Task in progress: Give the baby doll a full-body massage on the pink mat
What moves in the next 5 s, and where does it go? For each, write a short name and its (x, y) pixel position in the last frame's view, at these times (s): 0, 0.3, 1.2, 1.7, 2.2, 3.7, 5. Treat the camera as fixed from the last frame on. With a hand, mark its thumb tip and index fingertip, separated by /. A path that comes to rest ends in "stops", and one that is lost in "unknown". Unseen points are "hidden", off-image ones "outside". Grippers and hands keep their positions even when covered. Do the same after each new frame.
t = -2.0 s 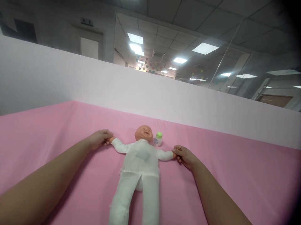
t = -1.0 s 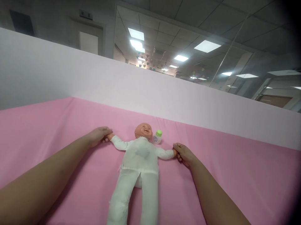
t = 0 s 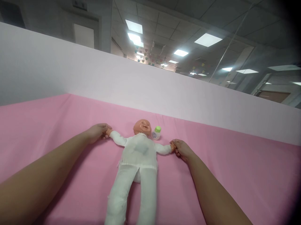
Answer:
left hand: (111, 130)/(111, 129) (114, 129)/(115, 126) (135, 145)/(137, 140) (120, 128)/(118, 131) (133, 145)/(136, 139) (120, 128)/(118, 131) (125, 133)/(126, 130)
right hand: (172, 140)/(171, 143) (172, 138)/(171, 136) (151, 150)/(148, 144) (167, 138)/(168, 138) (153, 151)/(150, 143) (166, 139)/(167, 139) (163, 138)/(167, 130)

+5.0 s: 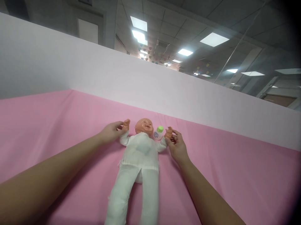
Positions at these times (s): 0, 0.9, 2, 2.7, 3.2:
left hand: (127, 131)/(127, 128) (121, 126)/(117, 130) (123, 126)/(119, 131) (134, 139)/(136, 132) (117, 133)/(119, 128)
right hand: (166, 138)/(170, 130) (171, 138)/(171, 140) (170, 138)/(172, 136) (159, 142)/(159, 132) (169, 139)/(173, 135)

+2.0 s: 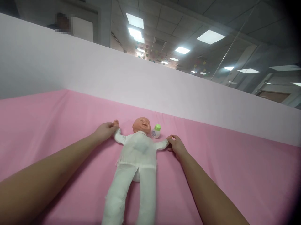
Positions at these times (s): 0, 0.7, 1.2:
left hand: (120, 126)/(116, 130) (131, 138)/(134, 131) (114, 133)/(116, 127)
right hand: (167, 136)/(170, 134) (157, 140)/(157, 130) (167, 137)/(171, 133)

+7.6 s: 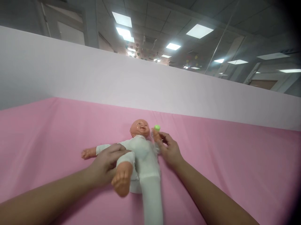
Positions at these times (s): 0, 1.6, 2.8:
left hand: (127, 164)/(132, 160) (124, 155)/(121, 162) (127, 165)/(116, 162)
right hand: (158, 140)/(157, 133) (150, 150)/(144, 143) (150, 164)/(140, 148)

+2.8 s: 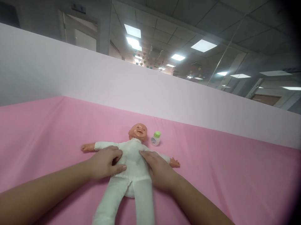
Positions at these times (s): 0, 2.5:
left hand: (126, 168)/(115, 163) (124, 163)/(118, 138)
right hand: (149, 169)/(140, 152) (144, 184)/(143, 178)

